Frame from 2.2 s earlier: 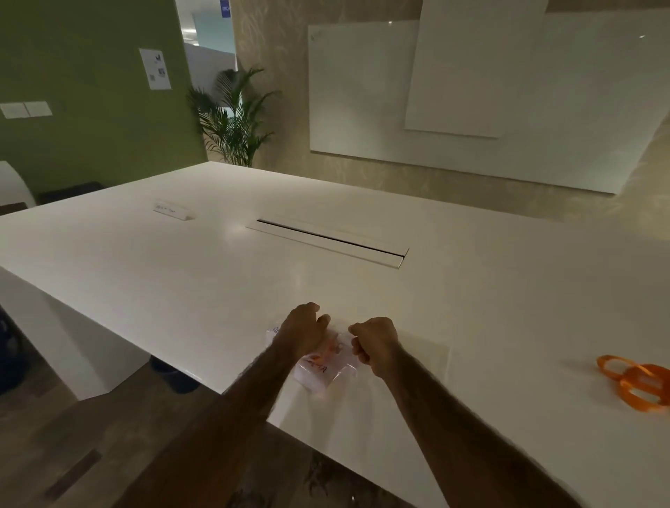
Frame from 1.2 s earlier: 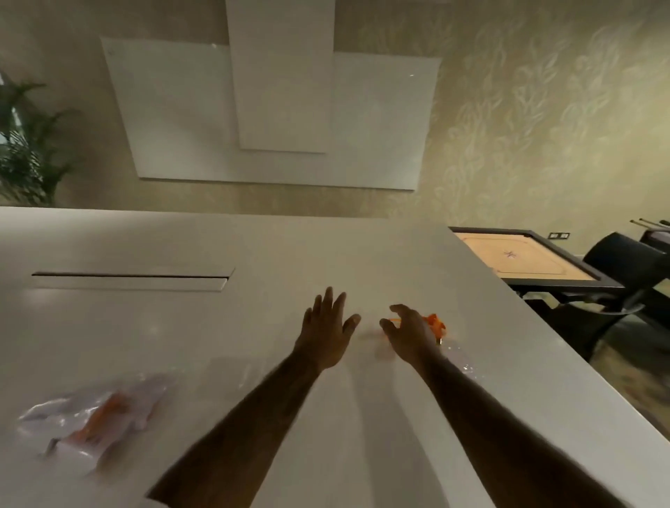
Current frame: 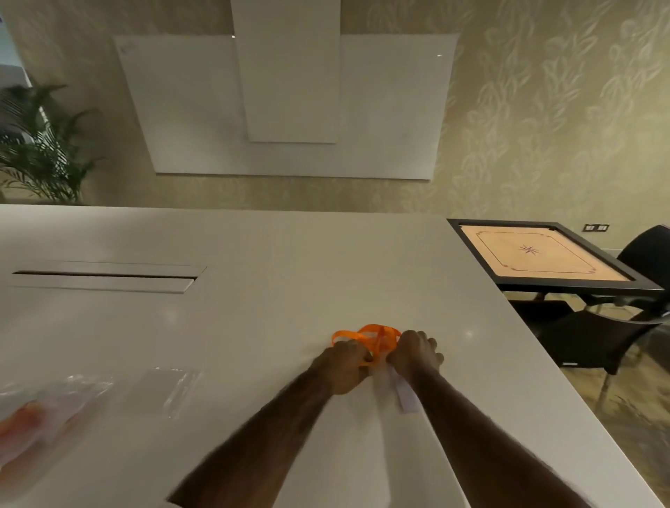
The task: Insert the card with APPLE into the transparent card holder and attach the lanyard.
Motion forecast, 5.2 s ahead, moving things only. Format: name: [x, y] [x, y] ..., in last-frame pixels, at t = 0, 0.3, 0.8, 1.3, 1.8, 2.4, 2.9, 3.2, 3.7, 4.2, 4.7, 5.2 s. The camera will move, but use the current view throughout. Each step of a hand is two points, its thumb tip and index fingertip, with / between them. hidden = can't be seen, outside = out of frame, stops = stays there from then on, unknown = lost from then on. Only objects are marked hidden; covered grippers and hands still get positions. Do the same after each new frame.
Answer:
APPLE card holder with orange lanyard: [383, 354] [384, 354] [374, 351] [373, 317] [382, 274] [391, 267] [369, 275] [387, 271] [372, 286] [374, 275] [392, 273] [376, 282]
left hand: [373, 374]/[368, 372] [362, 341]/[368, 304] [353, 296]/[361, 296] [379, 294]/[379, 292] [379, 291]/[369, 271] [360, 281]/[364, 293] [364, 253]/[355, 257] [365, 277]/[358, 282] [372, 276]/[370, 277] [370, 265]/[352, 262] [354, 274]/[355, 269] [368, 276]/[376, 284]
right hand: [400, 354]/[400, 349] [386, 337]/[385, 339] [369, 334]/[371, 326] [395, 287]/[390, 287] [397, 249]/[391, 250] [401, 238]/[394, 237] [371, 256]/[358, 259] [397, 268]/[384, 253] [379, 282]/[367, 273] [379, 269]/[371, 258] [391, 255]/[388, 256] [383, 276]/[376, 275]

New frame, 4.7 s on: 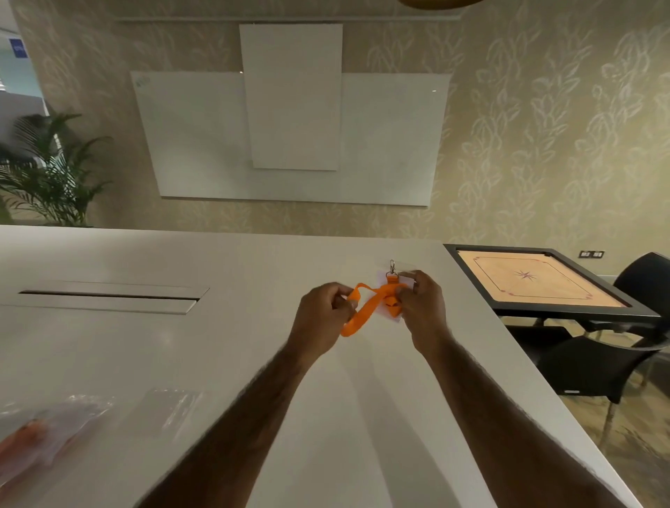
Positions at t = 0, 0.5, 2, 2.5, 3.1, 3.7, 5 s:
APPLE card holder with orange lanyard: [389, 296] [375, 304] [333, 309] [310, 379] [307, 411] [303, 415] [299, 416]
left hand: [353, 296]/[354, 291] [367, 298]/[374, 306] [334, 315]/[344, 326] [292, 371]/[307, 360] [285, 411]/[290, 404] [281, 407]/[279, 398] [189, 425]/[181, 391]
right hand: [389, 279]/[386, 280] [381, 298]/[375, 298] [332, 331]/[318, 327] [321, 379]/[318, 371] [319, 409]/[317, 397] [317, 409]/[322, 409] [195, 399]/[204, 386]

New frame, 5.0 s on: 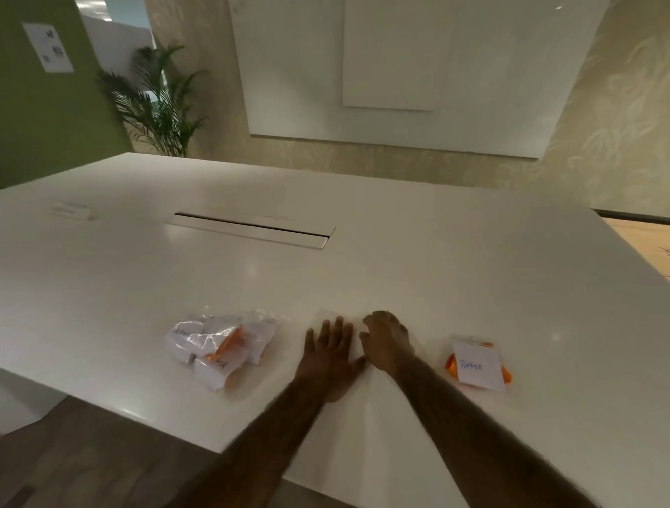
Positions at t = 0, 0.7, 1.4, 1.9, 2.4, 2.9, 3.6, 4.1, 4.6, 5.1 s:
APPLE card holder with orange lanyard: [477, 366] [477, 366] [477, 366] [477, 366] [477, 366] [477, 366] [477, 366] [480, 376] [486, 362] [505, 289]
small clear plastic bag: [345, 327] [361, 317] [408, 272] [441, 269] [440, 268] [443, 273] [434, 281] stops
left hand: [365, 354]/[347, 321] [355, 319]/[353, 317] [398, 265]/[404, 279] [427, 267]/[418, 271] [451, 289]/[431, 239] [461, 302]/[439, 250] [450, 307]/[429, 257] [453, 313]/[432, 260] [450, 315]/[431, 262] [447, 312]/[429, 260]
right hand: [365, 331]/[366, 320] [375, 320]/[369, 324] [420, 270]/[420, 280] [454, 263]/[447, 268] [445, 266]/[444, 271] [443, 264]/[438, 268] [483, 334]/[457, 317] [475, 378]/[453, 347] [477, 363]/[469, 341] [491, 288]/[476, 282]

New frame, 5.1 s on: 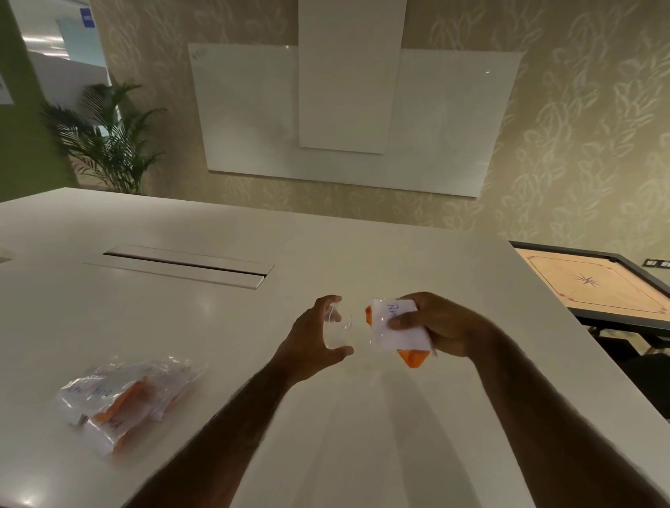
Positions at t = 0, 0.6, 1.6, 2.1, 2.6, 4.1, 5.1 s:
APPLE card holder with orange lanyard: [399, 328] [380, 316] [375, 331] [374, 334] [378, 326] [370, 323] [358, 328]
small clear plastic bag: [338, 327] [344, 320] [351, 326] [351, 329] [357, 326] [353, 318] [350, 328]
left hand: [354, 352]/[340, 301] [363, 346]/[350, 295] [368, 345]/[358, 281] [370, 345]/[355, 276] [368, 350]/[348, 280] [348, 310]/[338, 304] [341, 313]/[331, 321]
right hand: [389, 328]/[380, 322] [366, 299]/[368, 302] [363, 318]/[362, 315] [363, 323]/[360, 318] [362, 308]/[364, 302] [355, 303]/[367, 306] [347, 312]/[348, 312]

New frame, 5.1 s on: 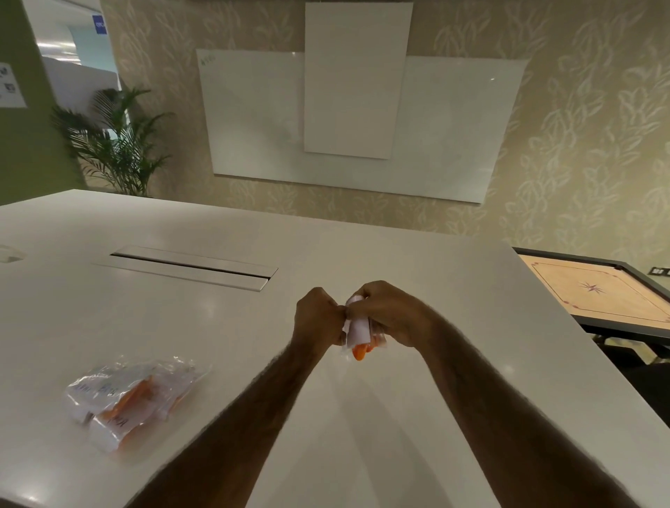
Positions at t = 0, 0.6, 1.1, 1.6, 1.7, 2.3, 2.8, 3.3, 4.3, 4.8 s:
APPLE card holder with orange lanyard: [361, 331] [356, 329] [359, 330] [350, 332] [354, 328] [355, 326] [351, 331] [358, 329] [347, 311] [355, 314]
small clear plastic bag: [353, 331] [346, 333] [350, 328] [340, 329] [347, 320] [346, 320] [344, 319] [346, 318] [337, 303] [346, 300]
left hand: [344, 316]/[334, 324] [346, 304]/[336, 309] [354, 298]/[340, 309] [356, 298]/[346, 295] [366, 323]/[357, 288] [366, 354]/[348, 310] [362, 346]/[352, 313] [370, 340]/[353, 275] [366, 329]/[339, 257] [373, 328]/[346, 254]
right hand: [350, 315]/[351, 315] [357, 315]/[355, 320] [353, 315]/[355, 316] [353, 313]/[360, 310] [357, 307]/[361, 307] [359, 310]/[362, 310] [348, 313]/[348, 311] [348, 313]/[350, 315] [346, 292]/[340, 287] [348, 303]/[352, 313]

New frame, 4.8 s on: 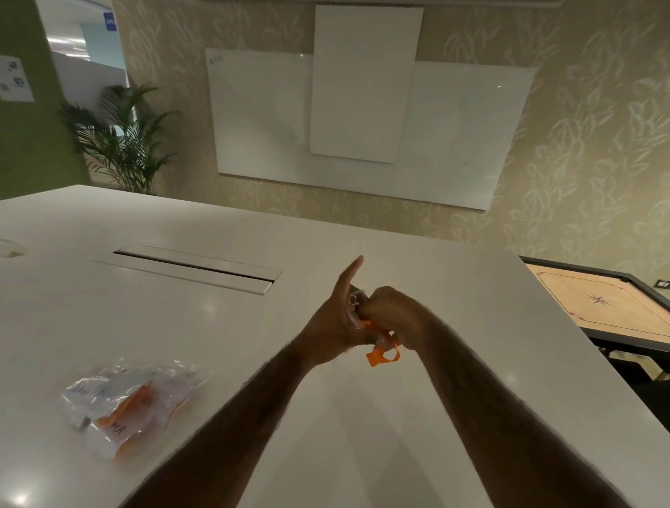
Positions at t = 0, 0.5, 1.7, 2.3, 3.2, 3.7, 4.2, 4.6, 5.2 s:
APPLE card holder with orange lanyard: [364, 324] [355, 313] [351, 309] [348, 312] [349, 304] [342, 303] [351, 307] [356, 319] [353, 322]
small clear plastic bag: [355, 309] [344, 307] [346, 306] [344, 312] [342, 310] [339, 308] [351, 307] [356, 313] [353, 320]
left hand: [382, 340]/[356, 262] [373, 337]/[345, 265] [380, 341]/[349, 259] [372, 345]/[344, 259] [375, 340]/[344, 261] [375, 334]/[342, 256] [386, 332]/[355, 250] [385, 355]/[360, 264] [337, 291]/[339, 292]
right hand: [357, 313]/[361, 323] [369, 293]/[366, 314] [359, 304]/[356, 311] [347, 324]/[339, 316] [361, 295]/[358, 296] [355, 291]/[342, 289] [360, 304]/[369, 307] [370, 335]/[361, 336] [376, 288]/[364, 291]

